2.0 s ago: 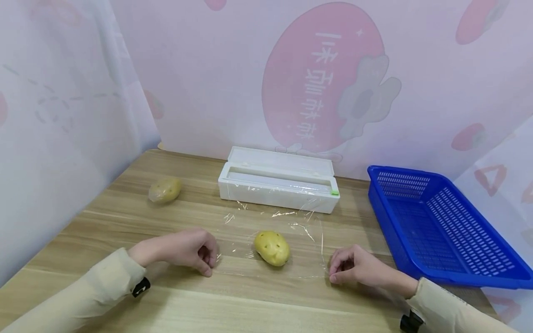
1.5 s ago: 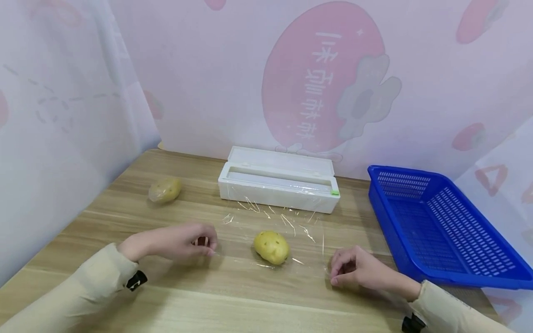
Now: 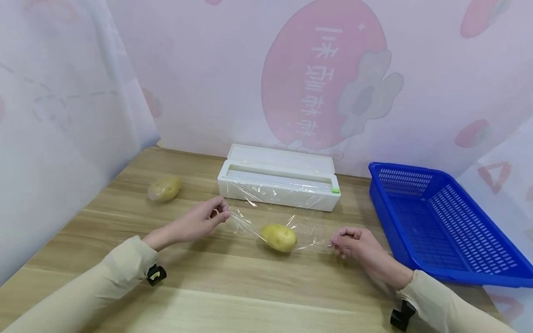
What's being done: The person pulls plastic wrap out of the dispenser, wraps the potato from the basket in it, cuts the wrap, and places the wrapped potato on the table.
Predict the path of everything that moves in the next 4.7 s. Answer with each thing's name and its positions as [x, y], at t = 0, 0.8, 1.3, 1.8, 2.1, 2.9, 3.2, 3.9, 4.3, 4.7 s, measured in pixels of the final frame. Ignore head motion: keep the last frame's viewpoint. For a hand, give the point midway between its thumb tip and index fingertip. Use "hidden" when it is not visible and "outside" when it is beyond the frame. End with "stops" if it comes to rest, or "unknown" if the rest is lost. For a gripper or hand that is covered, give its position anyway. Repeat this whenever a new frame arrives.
yellow potato: [279, 238] [281, 238] [283, 250] [282, 246] [281, 241] [277, 234] [277, 233] [276, 223] [274, 221] [273, 219]
clear plastic wrap sheet: [281, 225] [282, 226] [289, 231] [290, 230] [289, 227] [285, 228] [283, 229] [279, 220] [277, 217] [276, 215]
left hand: [220, 215] [223, 209] [264, 241] [268, 244] [266, 239] [262, 224] [267, 235] [269, 224] [266, 222] [262, 218]
right hand: [321, 240] [315, 236] [314, 237] [317, 239] [313, 228] [271, 229] [271, 225] [268, 220] stops

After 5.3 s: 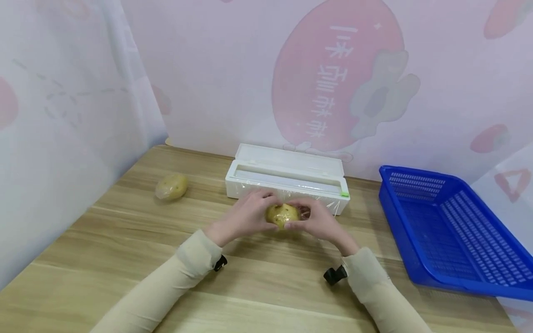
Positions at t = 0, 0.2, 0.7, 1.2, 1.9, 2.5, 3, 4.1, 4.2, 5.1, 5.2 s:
yellow potato: [282, 216] [284, 215] [284, 210] [285, 206] stops
clear plastic wrap sheet: [284, 214] [285, 212] [284, 209] [286, 204] stops
left hand: [270, 217] [270, 216] [269, 211] [270, 207] [269, 206] [267, 209] [266, 209] [269, 205] stops
right hand: [275, 216] [276, 213] [277, 211] [281, 207] [281, 206] [281, 207] [281, 206] [280, 202] [280, 203] [285, 203] [290, 201]

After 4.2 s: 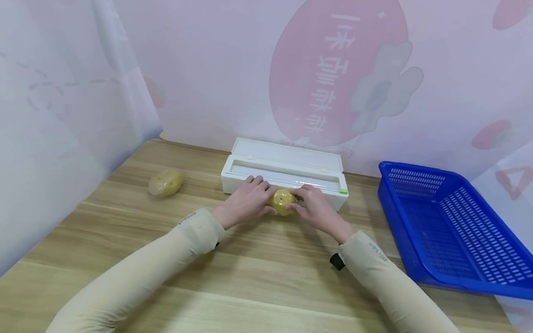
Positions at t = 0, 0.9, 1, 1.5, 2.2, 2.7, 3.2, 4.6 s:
clear plastic wrap sheet: [283, 200] [286, 199] [285, 199] [289, 207] [311, 222] stops
left hand: [266, 202] [271, 202] [270, 203] [269, 206] [297, 204] [327, 190] [332, 187] [327, 190]
right hand: [277, 200] [282, 200] [287, 198] [326, 187] [324, 191] stops

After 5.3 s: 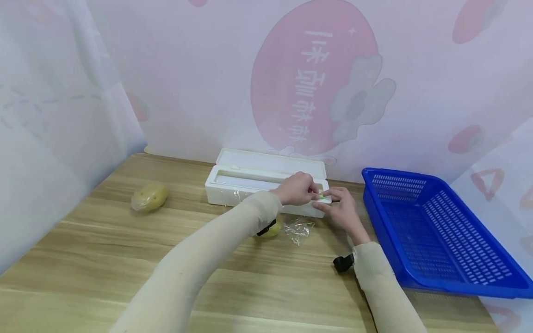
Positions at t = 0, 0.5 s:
green slide cutter: [321, 196] [273, 190]
left hand: [307, 198] [267, 193]

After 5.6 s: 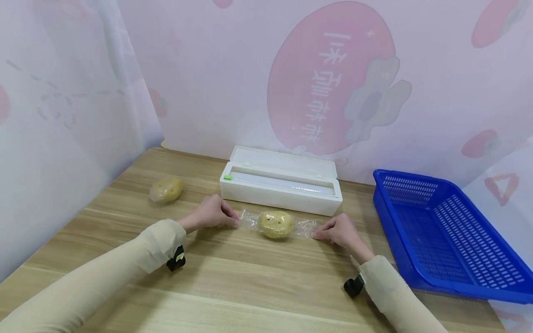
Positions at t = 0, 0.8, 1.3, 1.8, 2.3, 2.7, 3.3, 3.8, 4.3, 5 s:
clear plastic wrap sheet: [277, 224] [284, 227] [287, 234] [283, 236] [281, 236] [281, 236] [278, 239] [277, 240] [281, 229] [283, 228]
left hand: [228, 221] [267, 217] [267, 215] [269, 219] [270, 223] [269, 221] [268, 216] [268, 219] [268, 227] [274, 224]
right hand: [305, 234] [284, 210] [273, 217] [273, 222] [272, 222] [273, 222] [279, 241] [272, 248] [277, 230] [278, 224]

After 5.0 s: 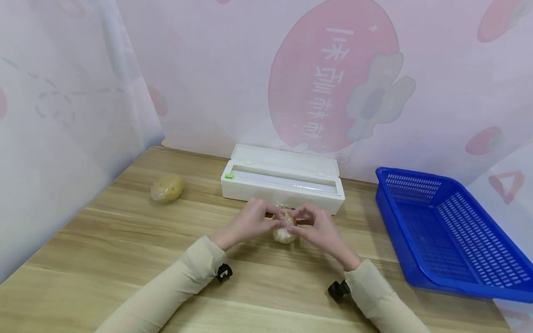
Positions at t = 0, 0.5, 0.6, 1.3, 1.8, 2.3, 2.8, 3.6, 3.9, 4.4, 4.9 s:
left hand: [276, 223] [275, 217] [274, 216] [276, 215] [279, 223] [277, 226] [275, 225] [279, 221] [270, 213] [264, 212] [266, 223]

